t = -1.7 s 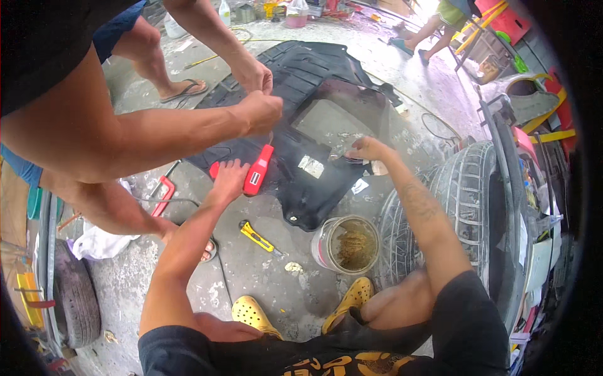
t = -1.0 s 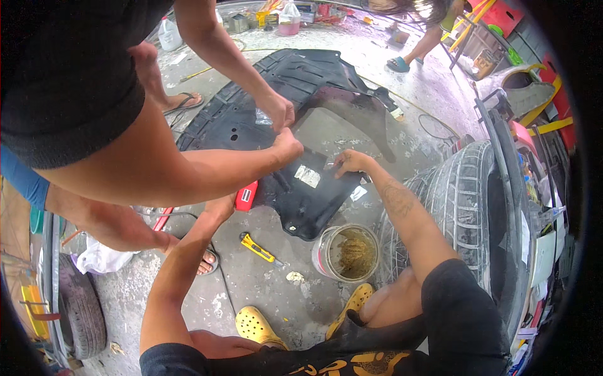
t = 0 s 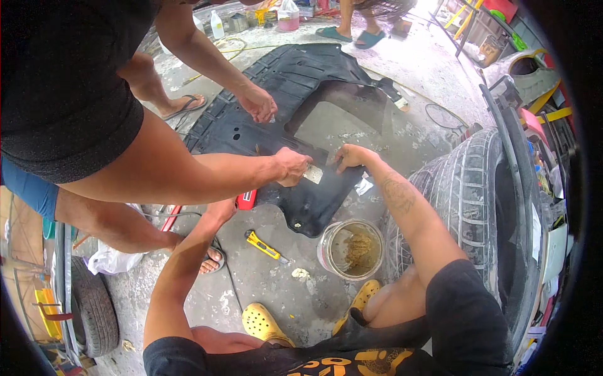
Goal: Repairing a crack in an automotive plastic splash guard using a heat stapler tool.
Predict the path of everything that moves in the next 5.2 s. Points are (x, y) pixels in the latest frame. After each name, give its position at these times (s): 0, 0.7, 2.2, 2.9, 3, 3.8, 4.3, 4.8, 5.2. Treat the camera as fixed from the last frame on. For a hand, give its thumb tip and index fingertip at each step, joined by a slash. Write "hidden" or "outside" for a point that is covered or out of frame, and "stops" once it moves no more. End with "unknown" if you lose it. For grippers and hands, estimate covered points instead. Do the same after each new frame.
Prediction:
red heat stapler gun: (246, 198) (248, 191) (248, 189) (269, 200) (266, 210) (257, 241) (267, 248) (262, 246) (262, 247)
small clear bag of staples: hidden (266, 113) (266, 113) (266, 113) (266, 113) (272, 109) (299, 192) (291, 210) (270, 229)
left hand: (236, 193)/(243, 178) (232, 197)/(239, 183) (232, 200)/(239, 183) (248, 215)/(258, 192) (246, 225)/(256, 200) (240, 244)/(250, 227) (251, 249)/(261, 237) (253, 244)/(256, 229) (263, 231)/(262, 234)
right hand: (339, 174)/(335, 161) (339, 173)/(334, 161) (337, 173)/(335, 161) (310, 132)/(312, 121) (294, 130)/(295, 121) (274, 105)/(277, 105) (299, 182)/(300, 181) (291, 206)/(292, 205) (273, 227)/(278, 228)

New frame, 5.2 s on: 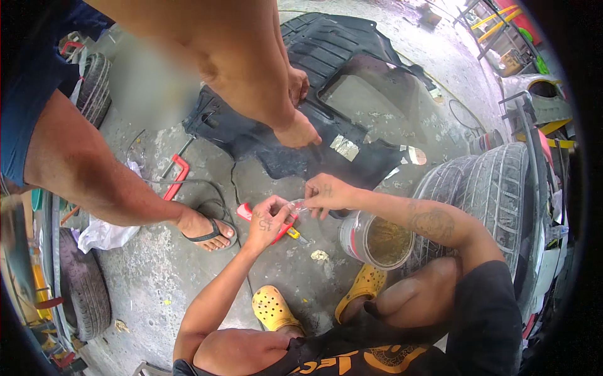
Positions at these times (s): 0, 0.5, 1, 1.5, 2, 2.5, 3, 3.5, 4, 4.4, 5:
red heat stapler gun: (285, 224) (285, 224) (285, 224) (285, 224) (288, 219) (286, 223) (281, 227) (283, 229) (295, 234) (296, 234) (243, 209)
small clear bag of staples: (297, 205) (296, 207) (323, 199) stops
left hand: (293, 206)/(290, 210) (284, 210)/(294, 207) (261, 192)/(269, 184) (244, 208)/(250, 201) (284, 243)/(281, 211) (279, 241)/(279, 217) (259, 229)/(276, 216) (264, 227)/(276, 219) (272, 245)/(290, 225) (285, 233)/(291, 221) (249, 228)/(258, 212)
right hand: (305, 203)/(308, 204) (310, 225)/(311, 208) (321, 158)/(316, 152) (304, 131)/(302, 128) (307, 136)/(302, 133) (311, 136)/(304, 134) (314, 144)/(313, 140) (313, 144)/(311, 139) (340, 171)/(336, 173) (348, 187)/(343, 187) (337, 159)/(330, 160)

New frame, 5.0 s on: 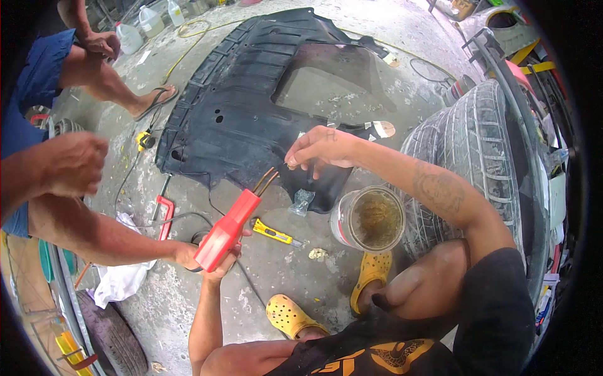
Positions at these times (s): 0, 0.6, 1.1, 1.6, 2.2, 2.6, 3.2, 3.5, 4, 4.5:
red heat stapler gun: (225, 233) (219, 234) (221, 233) (222, 234) (207, 235) (200, 243) (201, 245) (203, 246) (195, 246) (192, 249)
small metal wire staple: (285, 163) (278, 164) (280, 166) (280, 167) (267, 171) (248, 187) (248, 192) (247, 195) (247, 200) (245, 191)
left hand: (237, 250)/(240, 232) (234, 247)/(239, 231) (235, 247)/(239, 230) (238, 248)/(240, 229) (231, 249)/(231, 230) (231, 258)/(229, 240) (232, 267)/(221, 237) (231, 269)/(217, 236) (228, 262)/(227, 247) (226, 258)/(221, 239)
right hand: (293, 162)/(290, 164) (288, 160)/(284, 164) (285, 162)/(282, 165) (285, 162)/(282, 166) (272, 168)/(273, 170) (256, 180)/(258, 186) (248, 193)/(254, 198) (248, 199)/(253, 203) (253, 191)/(258, 197) (254, 185)/(257, 189)

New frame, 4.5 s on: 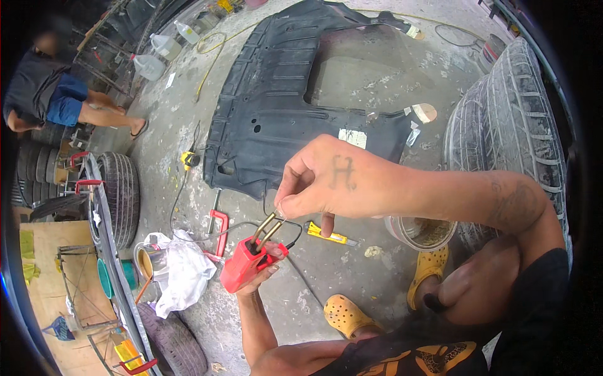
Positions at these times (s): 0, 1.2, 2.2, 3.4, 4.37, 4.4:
red heat stapler gun: (243, 264) (244, 261) (235, 277) stops
small metal wire staple: (278, 215) (260, 203) (235, 246) (249, 219) (250, 228) (250, 228)
left hand: (278, 268)/(272, 251) (278, 259)/(265, 238) (273, 273)/(261, 250) (268, 260)/(250, 244) (267, 263)/(258, 253) (268, 263)/(258, 252)
right hand: (285, 210)/(292, 209) (275, 200)/(273, 196) (260, 255)/(251, 244) (259, 216)/(258, 212) (256, 228)/(271, 226) (259, 230)/(270, 226)

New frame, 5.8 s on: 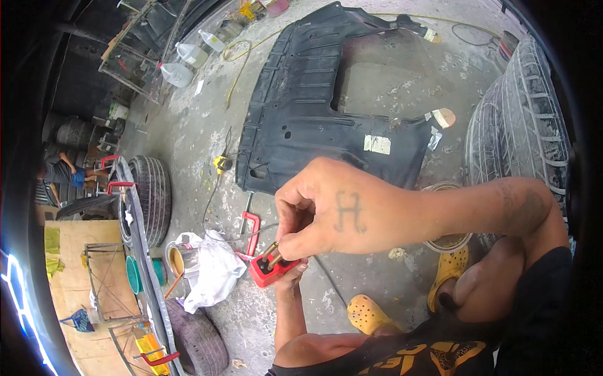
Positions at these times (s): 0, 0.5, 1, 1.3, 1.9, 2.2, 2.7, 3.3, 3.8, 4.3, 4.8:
red heat stapler gun: (269, 269) (267, 267) (273, 264) (272, 256) (254, 250) (231, 257) (252, 254) (263, 255) (287, 266) (284, 273) (281, 274)
small metal wire staple: hidden hidden (294, 226) (298, 197) hidden hidden hidden hidden (323, 203) (311, 207) (305, 215)
left hand: (306, 266)/(285, 241) (306, 267)/(286, 239) (306, 266)/(291, 245) (302, 258)/(288, 235) (289, 254)/(270, 234) (255, 265)/(247, 245) (272, 262)/(265, 245) (279, 265)/(272, 248) (301, 268)/(294, 259) (302, 272)/(293, 260) (300, 274)/(291, 265)
right hand: (290, 250)/(296, 245) (283, 247)/(292, 245) (301, 222)/(302, 221) (302, 192)/(306, 196) (322, 180)/(327, 182) (371, 201)/(369, 199) (371, 200)/(372, 199) (348, 206)/(352, 205) (326, 195)/(324, 193) (314, 202)/(315, 200) (306, 209)/(307, 209)

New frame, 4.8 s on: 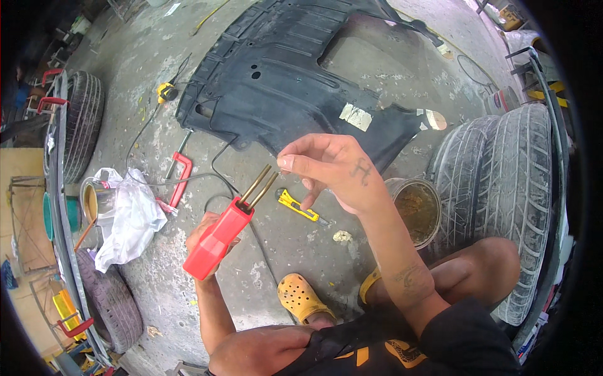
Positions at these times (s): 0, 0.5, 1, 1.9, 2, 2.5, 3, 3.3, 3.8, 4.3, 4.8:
red heat stapler gun: (217, 240) (210, 247) (203, 245) (200, 251) (202, 250) (200, 250) (201, 248) stops
small metal wire staple: (279, 167) (276, 185) (267, 198) (253, 217) (255, 215) (249, 214) (250, 214) (252, 204) (258, 193) stops
left hand: (241, 244)/(231, 230) (237, 249)/(227, 232) (233, 256)/(227, 227) (226, 269)/(228, 228) (227, 271)/(230, 233) (228, 269)/(230, 227) (231, 270)/(232, 228) (230, 264)/(231, 230) (229, 260)/(222, 223) (232, 256)/(226, 228) (231, 258)/(227, 228)
right hand: (287, 160)/(281, 161) (286, 175)/(278, 176) (278, 192)/(271, 190) (277, 220)/(263, 214) (278, 221)/(264, 212) (272, 229)/(265, 212) (271, 235)/(261, 215) (273, 228)/(264, 208) (275, 204)/(271, 191) stops

